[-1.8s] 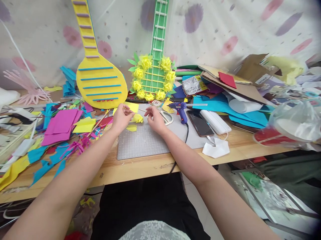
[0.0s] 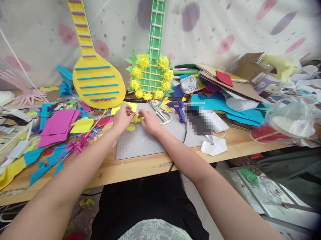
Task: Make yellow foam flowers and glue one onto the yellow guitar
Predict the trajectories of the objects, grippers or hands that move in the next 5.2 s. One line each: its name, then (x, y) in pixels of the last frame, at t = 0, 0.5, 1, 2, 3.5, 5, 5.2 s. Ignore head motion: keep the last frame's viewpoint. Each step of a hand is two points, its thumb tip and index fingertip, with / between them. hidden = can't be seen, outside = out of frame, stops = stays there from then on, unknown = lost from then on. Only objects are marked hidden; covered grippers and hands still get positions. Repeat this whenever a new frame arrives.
left hand: (135, 114)/(131, 110) (135, 116)/(132, 108) (135, 117)/(133, 108) (127, 109)/(121, 106) (135, 118)/(133, 112) (131, 127)/(128, 127) (131, 126)/(128, 125)
right hand: (144, 120)/(137, 114) (145, 120)/(137, 113) (144, 119)/(137, 114) (145, 120)/(143, 111) (144, 122)/(136, 117) (176, 113)/(182, 112) (173, 112)/(177, 112)

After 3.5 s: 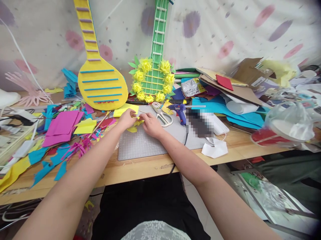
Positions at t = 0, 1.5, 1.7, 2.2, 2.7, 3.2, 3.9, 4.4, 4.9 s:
blue hot glue gun: (180, 110) (179, 109) (179, 109) (184, 106) (185, 106) (185, 105) (157, 105) (149, 116) (148, 117)
yellow foam petal: hidden hidden hidden hidden hidden (130, 128) (123, 117) (127, 119) (127, 119)
left hand: (137, 119)/(136, 114) (133, 129)/(130, 128) (133, 127)/(130, 127) (132, 126)/(129, 128) (131, 128)/(129, 128) (130, 129)/(127, 127) (125, 118)/(122, 118) (127, 120)/(126, 120) (126, 120)/(125, 120)
right hand: (146, 123)/(138, 118) (177, 115)/(183, 115) (175, 114)/(179, 115) (179, 110)/(181, 112) (179, 110)/(181, 111) (179, 110)/(181, 111) (153, 109)/(155, 115) (144, 120)/(147, 124) (143, 121)/(145, 122)

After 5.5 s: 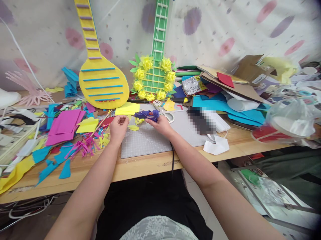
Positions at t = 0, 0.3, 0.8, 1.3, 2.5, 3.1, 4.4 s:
blue hot glue gun: (149, 115) (149, 115) (149, 115) hidden (181, 107) stops
yellow foam petal: (129, 117) (129, 118) (130, 117) (128, 117) (136, 110) (139, 109) (139, 115)
left hand: (128, 118)/(127, 118) (129, 119)/(127, 118) (129, 119)/(128, 118) (128, 117)/(125, 117) (143, 116)/(143, 118) (140, 106)/(137, 104) (140, 114)/(138, 110)

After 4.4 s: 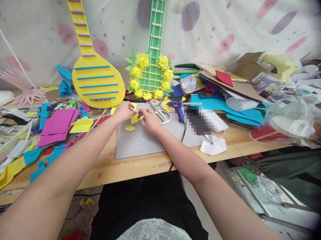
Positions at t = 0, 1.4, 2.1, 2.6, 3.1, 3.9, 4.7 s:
yellow foam petal: hidden hidden hidden hidden (130, 127) (122, 114) (123, 116)
left hand: (136, 113)/(134, 109) (136, 118)/(134, 110) (136, 119)/(134, 111) (129, 118)/(125, 117) (129, 127)/(128, 125) (124, 115)/(120, 113) (125, 115)/(121, 115)
right hand: (144, 120)/(137, 115) (146, 115)/(146, 110) (139, 118)/(141, 111) (142, 116)/(145, 110) (133, 125)/(136, 109) (147, 118)/(142, 107) (174, 107)/(175, 108)

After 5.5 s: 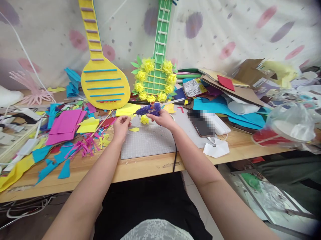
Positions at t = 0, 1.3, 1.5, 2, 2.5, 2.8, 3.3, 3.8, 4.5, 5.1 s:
blue hot glue gun: (150, 110) (149, 111) (149, 110) (150, 111) (152, 111) (180, 99) (181, 108) stops
yellow foam petal: (132, 117) (132, 117) (132, 116) (132, 117) (129, 117) (127, 116) (128, 113) (139, 110) (141, 115) (140, 122)
left hand: (131, 117)/(129, 118) (132, 117)/(130, 118) (132, 117)/(130, 118) (132, 116)/(130, 118) (131, 115)/(128, 117) (128, 113)/(125, 115) (131, 109)/(126, 111) (140, 109)/(139, 108) (142, 114)/(137, 110) (142, 123)/(137, 117)
right hand: (146, 115)/(149, 118) (145, 116)/(147, 115) (145, 116)/(147, 115) (145, 117)/(146, 115) (148, 116)/(150, 114) (173, 103)/(174, 108) (174, 112)/(181, 110) (156, 116)/(159, 116) (142, 126)/(141, 114) (141, 129)/(141, 115)

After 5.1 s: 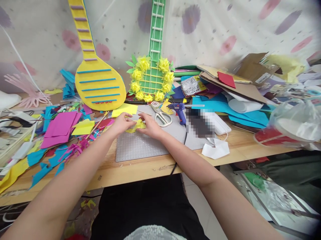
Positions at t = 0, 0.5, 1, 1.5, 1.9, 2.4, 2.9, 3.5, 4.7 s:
left hand: (138, 124)/(132, 118) (138, 124)/(132, 118) (136, 125)/(130, 117) (137, 125)/(131, 118) (138, 119)/(132, 117) (140, 123)/(137, 119) (138, 122)/(137, 118) (126, 120)/(125, 125) (127, 129)/(126, 128)
right hand: (137, 130)/(137, 116) (137, 130)/(137, 116) (138, 128)/(137, 116) (141, 124)/(136, 116) (140, 124)/(136, 117) (142, 123)/(139, 114) (142, 122)/(140, 114) (145, 114)/(144, 114) unknown

